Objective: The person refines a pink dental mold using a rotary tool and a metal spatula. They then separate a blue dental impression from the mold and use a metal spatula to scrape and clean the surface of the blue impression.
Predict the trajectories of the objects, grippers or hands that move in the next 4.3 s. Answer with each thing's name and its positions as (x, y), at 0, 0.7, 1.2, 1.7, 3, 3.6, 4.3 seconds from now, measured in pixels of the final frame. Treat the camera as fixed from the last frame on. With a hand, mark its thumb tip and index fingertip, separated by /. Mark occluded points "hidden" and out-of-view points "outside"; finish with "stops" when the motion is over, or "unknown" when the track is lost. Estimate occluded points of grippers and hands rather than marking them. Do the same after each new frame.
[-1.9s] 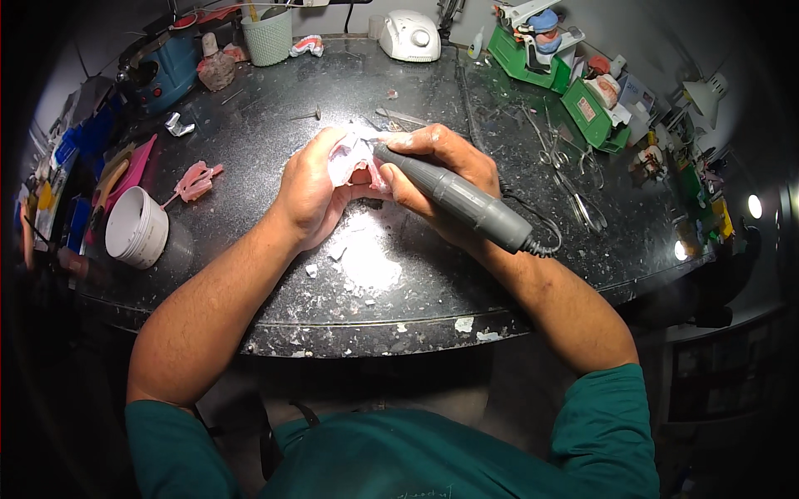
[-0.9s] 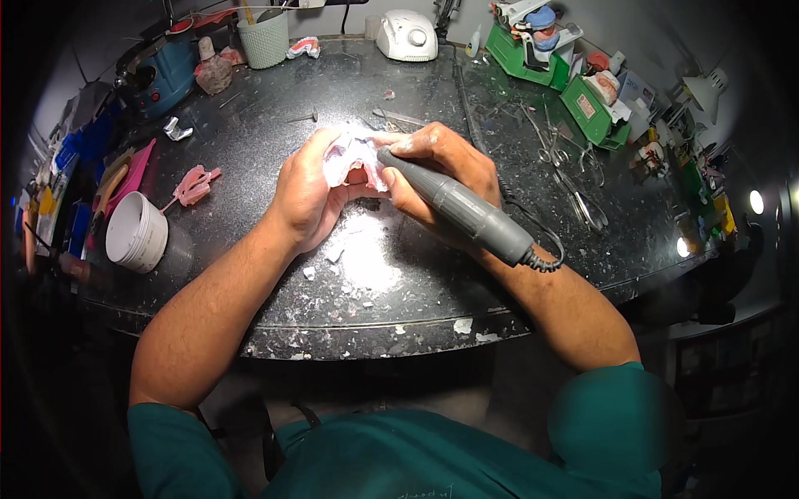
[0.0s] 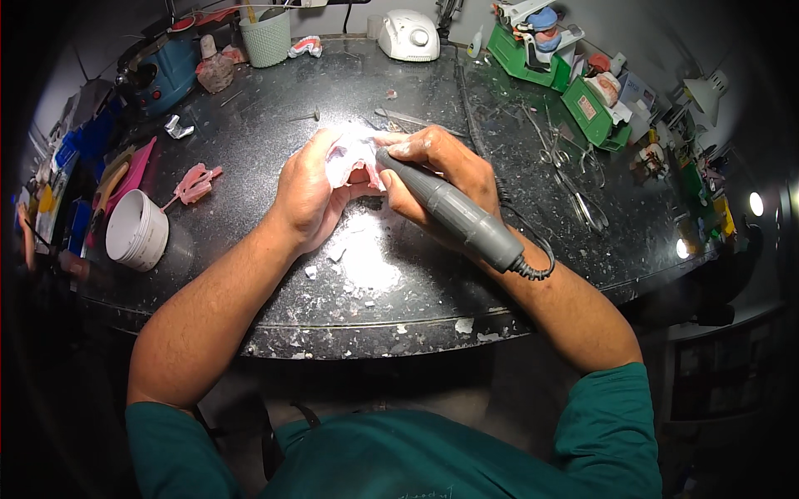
pink denture mold with white plaster: (355, 162) (355, 161) (354, 162) (353, 162) (331, 141) stops
gray rotary handpiece: (452, 211) (456, 212) (454, 208) (456, 209) (490, 118) (492, 122) (495, 130)
wooden-handled metal spatula: hidden hidden hidden hidden (438, 174) (438, 174) (392, 134)
left hand: (335, 126)/(364, 136) (337, 125)/(366, 133) (337, 127)/(367, 131) (336, 130)/(366, 133) (313, 89)/(370, 119) (311, 95)/(361, 122) (312, 105)/(355, 118)
right hand: (388, 178)/(399, 156) (391, 179)/(400, 155) (388, 176)/(397, 153) (388, 179)/(399, 156) (489, 120)/(508, 127) (450, 162)/(473, 156) (415, 154)/(410, 134)

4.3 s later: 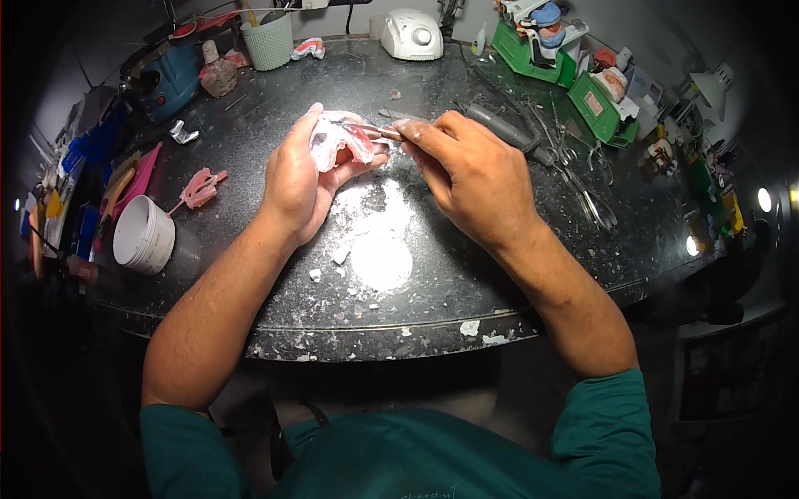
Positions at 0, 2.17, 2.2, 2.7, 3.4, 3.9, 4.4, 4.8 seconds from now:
pink denture mold with white plaster: (341, 141) (339, 145) (341, 146) (352, 158) (348, 152) (342, 151) stops
wooden-handled metal spatula: (395, 135) (393, 150) (387, 153) (393, 172) (383, 168) (385, 164) (371, 195) (376, 196)
left hand: (314, 108)/(358, 119) (325, 112)/(361, 123) (325, 113)/(360, 124) (342, 123)/(370, 136) (334, 117)/(367, 129) (334, 112)/(359, 122) (335, 110)/(363, 124) (326, 110)/(357, 120)
right hand: (418, 155)/(413, 134) (409, 173)/(403, 149) (408, 176)/(400, 149) (394, 180)/(401, 189) (384, 174)/(391, 179) (391, 175)/(400, 170) (375, 198)/(387, 188) (373, 202)/(378, 181)

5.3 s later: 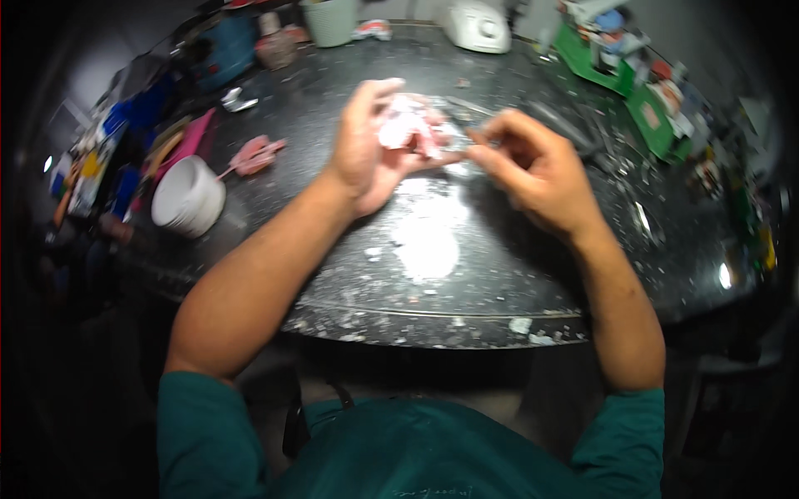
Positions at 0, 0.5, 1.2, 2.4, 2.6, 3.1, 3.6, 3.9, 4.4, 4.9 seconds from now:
pink denture mold with white plaster: (409, 127) (429, 126) hidden (431, 157) stops
wooden-handled metal spatula: (479, 138) (486, 148) hidden (491, 154) (492, 154) (506, 158) (525, 163) (540, 167) stops
blue upper dental cast: hidden hidden hidden (71, 286) (71, 288) (218, 148) (518, 101) (507, 99) (498, 116) (462, 136)
blue lower dental cast: hidden hidden hidden (73, 294) (73, 296) (263, 150) (505, 126) (498, 125) (488, 139) (467, 160)
left hand: (390, 78)/(428, 101) (423, 92)/(442, 105) (459, 152)/(444, 76) (75, 302)/(64, 277) (73, 304)/(61, 282) (228, 198)/(224, 118) (472, 134)/(444, 51) (463, 131)/(442, 40) (393, 52)/(366, 18) (420, 102)/(462, 125)
right hand: (473, 156)/(484, 152) (488, 159)/(487, 150) (510, 152)/(499, 119) (507, 137)/(507, 132) (507, 135)/(507, 129) (443, 197)/(444, 126) (504, 142)/(526, 90) (505, 150)/(535, 88) (499, 162)/(519, 104) (496, 179)/(499, 109)

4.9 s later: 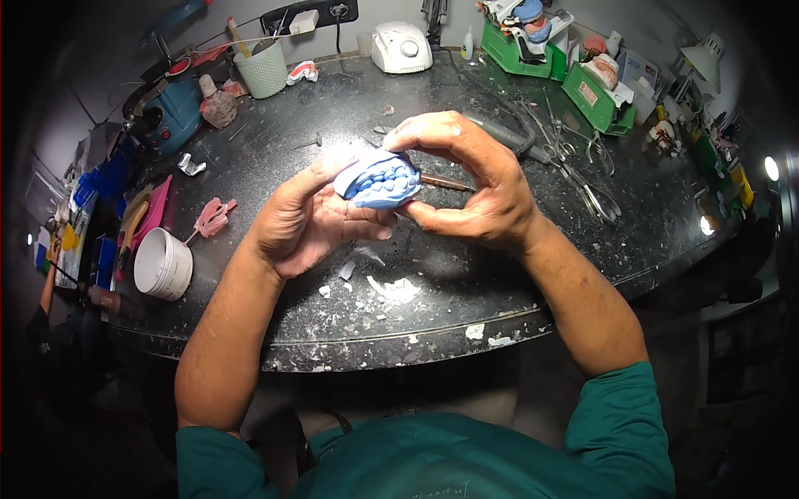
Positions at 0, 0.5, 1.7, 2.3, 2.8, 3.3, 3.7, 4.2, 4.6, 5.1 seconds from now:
blue upper dental cast: (375, 171) (366, 155) (381, 153) (400, 135) (406, 138) (407, 146) (406, 149) (358, 155) (369, 150) (369, 146)
blue lower dental cast: (383, 192) (371, 180) (389, 179) (406, 163) (413, 166) (419, 171) (420, 173) (387, 156) (401, 158) (399, 150)
left hand: (331, 150)/(381, 157) (392, 198)/(351, 103) (402, 214)/(376, 121) (389, 198)/(372, 120) (388, 199)/(371, 120) (380, 199)/(368, 125) (387, 200)/(368, 113) (325, 148)/(365, 124) (342, 156)/(370, 136) (352, 148)/(362, 104)
right hand: (414, 203)/(397, 141) (406, 193)/(389, 130) (419, 194)/(405, 131) (409, 197)/(415, 111) (407, 200)/(420, 102) (402, 210)/(430, 98) (403, 208)/(438, 94) (391, 208)/(398, 114) (391, 202)/(407, 111) (397, 184)/(405, 115)

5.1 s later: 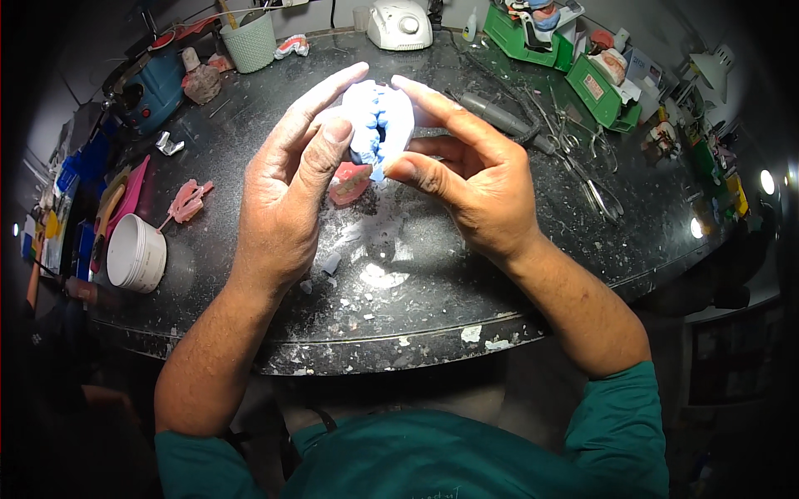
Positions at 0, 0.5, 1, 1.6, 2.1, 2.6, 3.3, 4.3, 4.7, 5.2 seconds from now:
blue upper dental cast: (361, 122) (382, 110) (387, 116) (404, 97) (406, 147) (411, 173) (365, 134) (302, 139) (307, 144) (315, 153)
blue lower dental cast: (396, 128) (370, 150) (375, 155) (407, 130) (415, 200) (422, 214) (414, 142) (436, 126) (442, 125) (444, 126)
left hand: (341, 123)/(355, 74) (295, 149)/(357, 70) (283, 178)/(350, 143) (364, 191)/(368, 71) (375, 223)/(388, 86) (396, 237)/(419, 111) (383, 167)/(372, 108) (252, 118)/(334, 111) (235, 127)/(327, 118) (211, 124)/(351, 131)
right hand: (392, 168)/(404, 89) (461, 101)/(374, 134) (476, 115)/(377, 135) (500, 89)/(369, 122) (479, 118)/(370, 135) (460, 128)/(367, 165) (465, 114)/(381, 133) (496, 116)/(389, 103) (506, 110)/(389, 106) (502, 106)/(388, 110)

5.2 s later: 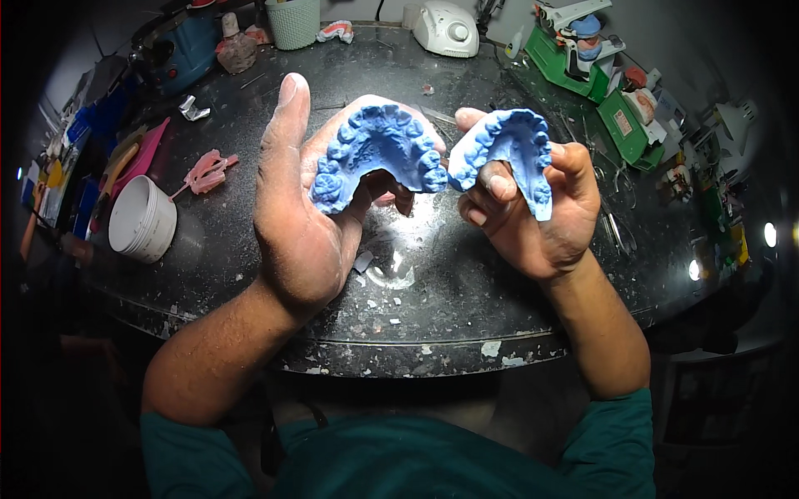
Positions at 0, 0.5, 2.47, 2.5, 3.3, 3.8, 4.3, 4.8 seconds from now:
blue upper dental cast: (378, 145) (380, 149) (385, 164) (385, 166) (424, 165) stops
blue lower dental cast: (511, 145) (512, 145) (441, 250) stops
flat steel scalpel: hidden hidden (536, 99) (530, 103) (528, 126) (534, 128) (536, 133) (548, 135)
left hand: (265, 90)/(418, 129) (263, 96)/(415, 127) (343, 110)/(418, 158) (345, 113)/(418, 159) (424, 152)/(430, 135) (424, 154)/(425, 126) (422, 156)/(424, 133) (419, 151)/(423, 134)
right hand: (565, 136)/(449, 116) (560, 123)/(446, 118) (533, 98)/(522, 93) (532, 99)/(524, 95) (510, 120)/(483, 112) (512, 122)/(486, 118) (504, 131)/(483, 125) (520, 130)/(501, 126)

